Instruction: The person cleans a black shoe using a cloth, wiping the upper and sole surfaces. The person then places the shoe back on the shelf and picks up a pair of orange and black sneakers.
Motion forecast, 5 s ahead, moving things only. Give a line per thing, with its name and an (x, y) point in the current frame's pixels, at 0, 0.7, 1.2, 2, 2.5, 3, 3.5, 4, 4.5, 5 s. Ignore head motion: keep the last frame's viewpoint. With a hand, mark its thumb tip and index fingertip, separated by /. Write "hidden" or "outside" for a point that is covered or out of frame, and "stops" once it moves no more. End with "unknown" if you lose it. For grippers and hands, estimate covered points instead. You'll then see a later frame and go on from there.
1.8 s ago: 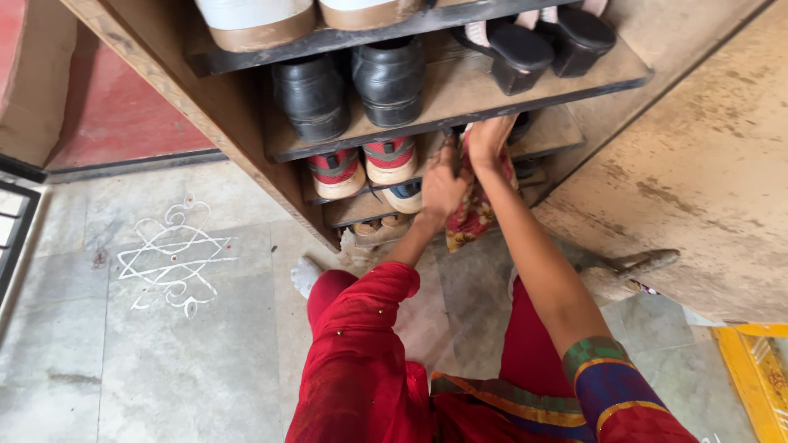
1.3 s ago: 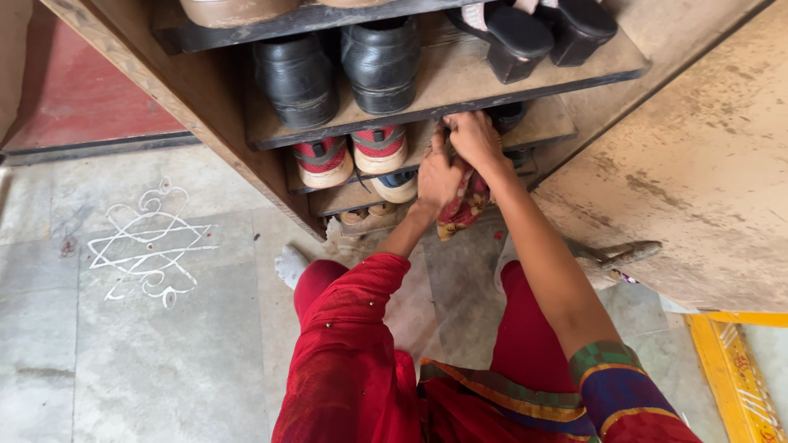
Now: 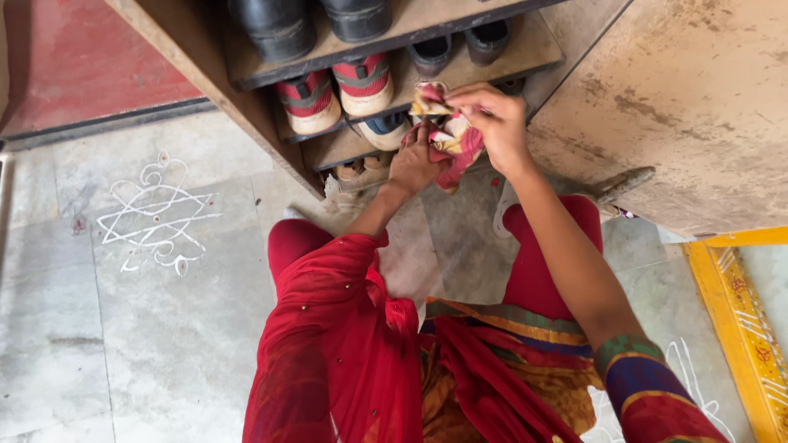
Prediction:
red and yellow patterned cloth: (451, 135) (600, 144) (568, 263) hidden hidden hidden (523, 263) stops
left hand: (446, 156)/(431, 121) (414, 155)/(421, 144) (392, 145)/(400, 142) (388, 165)/(376, 149) (390, 138)/(371, 122) (387, 138)/(379, 130) (361, 147)/(355, 112) (374, 146)/(354, 124) (383, 137)/(369, 125) (396, 161)/(391, 143)
right hand: (463, 115)/(454, 107) (617, 152)/(642, 136) (569, 267)/(580, 247) (473, 156)/(471, 140) (416, 146)/(428, 97) (382, 215)/(369, 169) (350, 407)/(357, 397) (376, 348)/(375, 337) (413, 134)/(427, 107) (418, 158)/(421, 153)

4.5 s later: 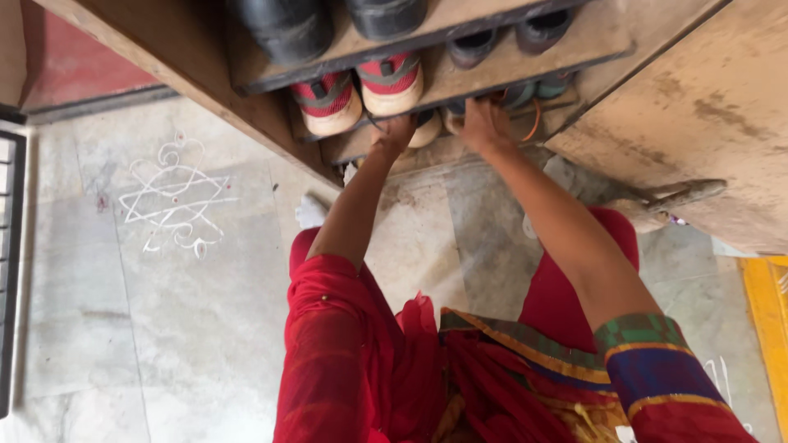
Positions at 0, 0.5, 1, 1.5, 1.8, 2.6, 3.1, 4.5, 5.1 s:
navy sneaker with white sole: (422, 127) (403, 128) (418, 203) (425, 212) (419, 237) (426, 269) (426, 269) (426, 269) hidden
navy sneaker with white sole: (461, 116) (461, 123) (473, 200) (472, 213) (460, 228) (460, 255) (460, 255) (460, 255) hidden
orange and black sneaker: (518, 94) (518, 94) (518, 94) (518, 94) (518, 94) (514, 103) (496, 95) (426, 241) (419, 228)
orange and black sneaker: (554, 85) (554, 85) (554, 85) (554, 85) (554, 85) (559, 92) (544, 84) (479, 269) (464, 237)
left hand: (415, 125)/(400, 111) (429, 157)/(424, 135) (452, 262)/(457, 246) (441, 268)/(443, 259) (435, 294)/(435, 292) (523, 116)/(496, 90) (507, 106)/(487, 88) (437, 263)/(433, 262) (428, 289)/(422, 280)
right hand: (450, 126)/(468, 94) (455, 155)/(458, 148) (484, 253)/(485, 238) (473, 262)/(478, 256) (462, 284)/(467, 288) (531, 130)/(555, 85) (523, 120)/(533, 89) (480, 250)/(485, 247) (449, 304)/(456, 281)

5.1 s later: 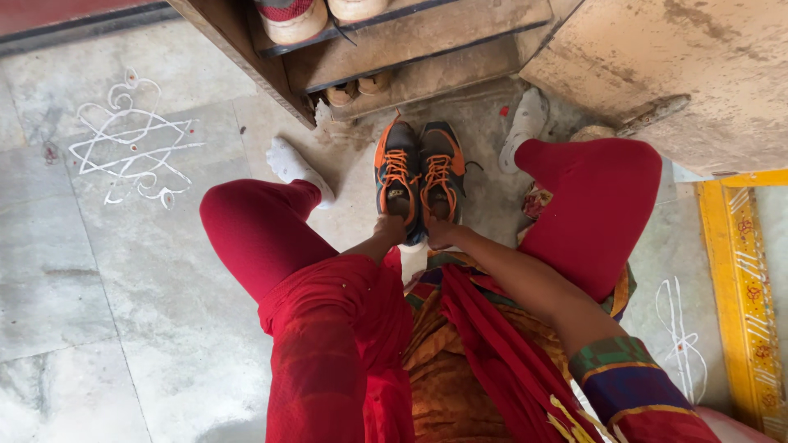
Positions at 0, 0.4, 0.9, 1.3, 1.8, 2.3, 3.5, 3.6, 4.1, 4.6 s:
orange and black sneaker: (396, 176) (400, 171) (420, 184) (434, 174) (411, 185) stops
worn long-handled brush: (651, 116) (651, 116) (651, 116) (651, 116) (639, 88) (613, 33) (408, 62) (404, 65) (390, 69) (368, 38)
left hand: (407, 230)/(400, 222) (415, 232)/(407, 222) (445, 186)/(431, 173) (449, 185)/(435, 172) (444, 170)/(434, 154) (419, 133)/(411, 141) (426, 44)/(439, 43) (423, 49)/(438, 51) (410, 69)/(419, 77) (354, 34)/(367, 45)
right hand: (428, 244)/(435, 222) (424, 214)/(423, 197) (660, 179)/(656, 166) (620, 181)/(631, 180) (654, 144)/(669, 146) (617, 41)/(650, 37) (406, 116)/(411, 86) (419, 101)/(413, 89) (417, 87)/(409, 79) (358, 41)/(357, 43)

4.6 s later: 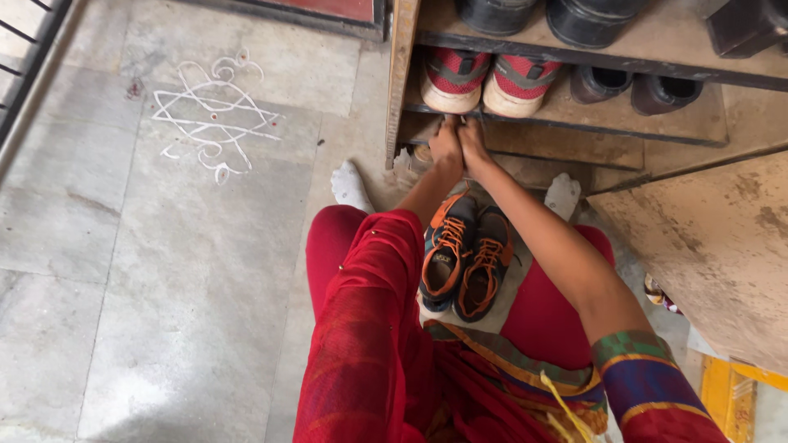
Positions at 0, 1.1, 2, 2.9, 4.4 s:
worn long-handled brush: (458, 121) (466, 136) (448, 144) (471, 138) (450, 137)
left hand: (452, 114)/(454, 125) (464, 159)/(470, 164) (456, 145)/(445, 145) (467, 167)/(476, 170) (446, 146)/(453, 155)
right hand: (452, 121)/(449, 121) (464, 147)/(473, 133) (443, 104)/(441, 109) (475, 159)/(482, 144) (457, 153)/(458, 143)

